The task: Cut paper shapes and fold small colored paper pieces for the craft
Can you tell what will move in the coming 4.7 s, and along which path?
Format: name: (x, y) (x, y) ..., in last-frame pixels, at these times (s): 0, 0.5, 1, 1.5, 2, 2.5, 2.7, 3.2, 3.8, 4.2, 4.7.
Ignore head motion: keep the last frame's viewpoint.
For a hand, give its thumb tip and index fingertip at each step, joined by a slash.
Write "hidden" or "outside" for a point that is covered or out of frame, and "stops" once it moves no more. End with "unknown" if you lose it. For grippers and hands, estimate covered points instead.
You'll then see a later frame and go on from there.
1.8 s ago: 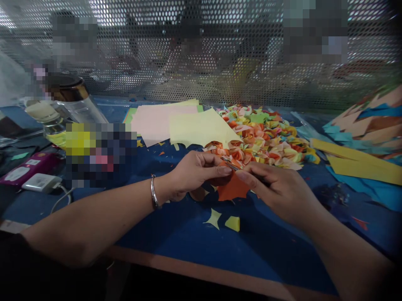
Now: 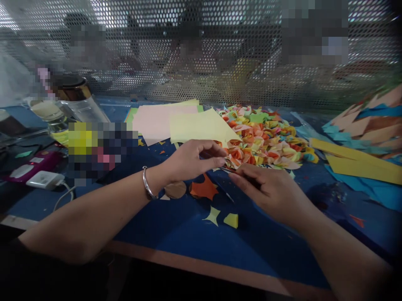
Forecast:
dark-handled scissors: (231, 171) (234, 182) (229, 192) stops
small orange paper cutout: (224, 162) (211, 148) (220, 174) (223, 177) (225, 177) (225, 176) (225, 174) stops
left hand: (227, 161)/(226, 159) (214, 153)/(211, 148) (216, 167)/(216, 163) (223, 170)/(222, 161) (229, 162)/(214, 150) (225, 160)/(211, 144) (228, 163)/(212, 146) (235, 170)/(219, 150) (236, 175)/(221, 154) (229, 181)/(224, 159) (231, 185)/(226, 162)
right hand: (229, 175)/(249, 190) (224, 179)/(240, 186) (227, 181)/(233, 176) (231, 185)/(223, 186) (235, 182)/(231, 184) (233, 180)/(231, 179) (232, 182)/(228, 181) (235, 177)/(233, 178) (233, 177)/(231, 178) (230, 176)/(231, 178) (226, 178)/(234, 177)

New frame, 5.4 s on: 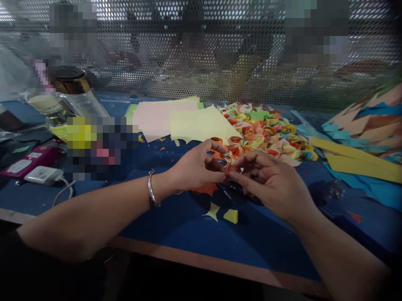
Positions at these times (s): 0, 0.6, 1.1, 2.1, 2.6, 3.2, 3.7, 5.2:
small orange paper cutout: (227, 168) (228, 167) (230, 168) (230, 169) (230, 168) (231, 166) (232, 165) (233, 163)
left hand: (233, 182)/(225, 156) (232, 180)/(225, 155) (232, 173)/(225, 156) (232, 173)/(227, 165) (231, 169)/(225, 162) (232, 171)/(226, 161) (235, 174)/(228, 163) (229, 170)/(232, 166)
right hand: (227, 173)/(234, 171) (230, 168)/(235, 169) (231, 169)/(236, 171) (231, 167)/(235, 170) stops

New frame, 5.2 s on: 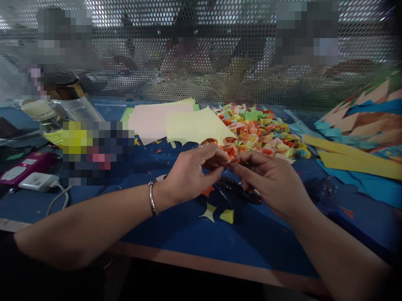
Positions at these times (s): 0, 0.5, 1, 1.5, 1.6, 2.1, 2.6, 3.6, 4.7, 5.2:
dark-handled scissors: (231, 187) (231, 187) (231, 187) (231, 187) (231, 187) (231, 187) (224, 187) (222, 172) (212, 164) (213, 167)
small orange paper cutout: (228, 163) (227, 165) (227, 164) (225, 164) (225, 164) (225, 165) (214, 153) (205, 161) (203, 172) (203, 171)
left hand: (224, 171)/(227, 166) (230, 172)/(222, 163) (225, 171)/(223, 165) (221, 171)/(222, 164) (223, 173)/(222, 164) (228, 177)/(225, 162) (217, 154)/(208, 146) (212, 163)/(201, 156) (217, 162)/(203, 168) (211, 155)/(201, 168)
right hand: (226, 166)/(232, 169) (227, 166)/(231, 170) (228, 164)/(232, 169) (227, 164)/(230, 169) (227, 163)/(229, 169) (224, 167)/(228, 174) (216, 186)/(217, 188) (228, 178)/(233, 180) (223, 181)/(224, 178) (220, 175)/(218, 177)

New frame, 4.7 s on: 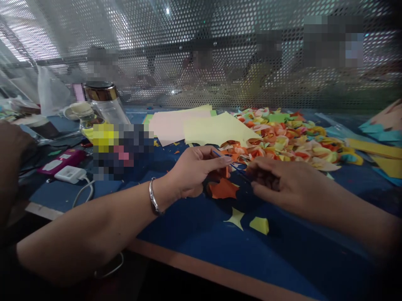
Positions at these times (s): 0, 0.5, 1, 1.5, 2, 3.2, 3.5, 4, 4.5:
dark-handled scissors: (235, 166) (238, 167) (237, 170) (239, 173) stops
left hand: (244, 158)/(226, 166) (237, 152)/(224, 166) (245, 162)/(222, 171) (242, 173)/(228, 171) (240, 175)/(231, 161) (238, 179)/(224, 165) (236, 178)/(226, 162) (234, 178)/(227, 159) (238, 179)/(229, 165)
right hand: (250, 184)/(250, 182) (246, 175)/(242, 180) (246, 178)/(241, 182) (248, 179)/(244, 183) (246, 175)/(246, 183) (244, 175)/(245, 183) stops

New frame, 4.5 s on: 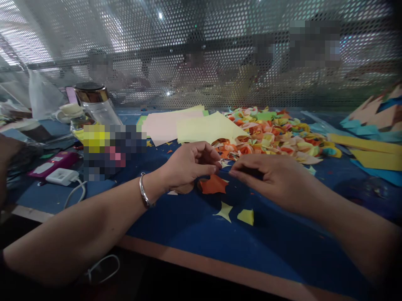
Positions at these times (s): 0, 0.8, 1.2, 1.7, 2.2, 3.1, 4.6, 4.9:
dark-handled scissors: (225, 171) (228, 167) (227, 168) (228, 165) (226, 164) (234, 174) (238, 186) (238, 186)
small orange paper cutout: (218, 165) (218, 159) (217, 158) (219, 155) (219, 159) (212, 153) (220, 158) (220, 158)
left hand: (226, 174)/(217, 162) (223, 163)/(214, 156) (221, 163)/(211, 156) (221, 159)/(215, 151) (219, 166)/(217, 162) (212, 156)/(209, 150) (212, 164)/(219, 163) (215, 164)/(218, 163)
right hand: (230, 172)/(233, 180) (232, 167)/(236, 178) (232, 166)/(240, 181) (235, 166)/(239, 177) (234, 167)/(239, 178) (235, 170)/(242, 181) (231, 173)/(223, 176) (230, 169)/(226, 173)

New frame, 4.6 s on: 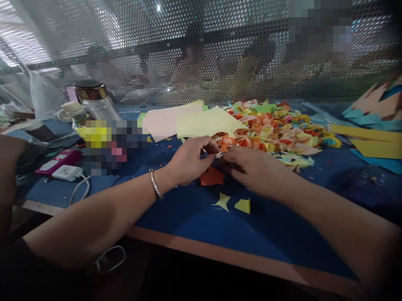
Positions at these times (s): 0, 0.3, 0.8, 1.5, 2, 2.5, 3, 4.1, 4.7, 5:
small orange paper cutout: (219, 151) (219, 152) (220, 154) (221, 152) (221, 154) (226, 151) (229, 149) (227, 151) (230, 142) (230, 143)
folded yellow paper piece: (243, 206) (243, 206) (243, 206) (243, 206) (243, 206) (243, 206) (243, 206) (255, 215) (227, 148) (227, 144)
left hand: (211, 157)/(217, 156) (214, 157)/(217, 156) (220, 166)/(221, 157) (221, 158)/(216, 152) (222, 157)/(215, 153) (216, 157)/(212, 151) (246, 189)/(234, 183) (251, 212)/(252, 212) (227, 155)/(222, 159) (221, 153)/(223, 157)
right hand: (230, 166)/(222, 169) (228, 162)/(225, 166) (227, 160)/(224, 162) (226, 156)/(224, 159) (225, 157)/(223, 159) (230, 154)/(229, 157) (232, 152)/(233, 156) (229, 154)/(230, 158) (232, 144)/(234, 151) (226, 143)/(233, 157)

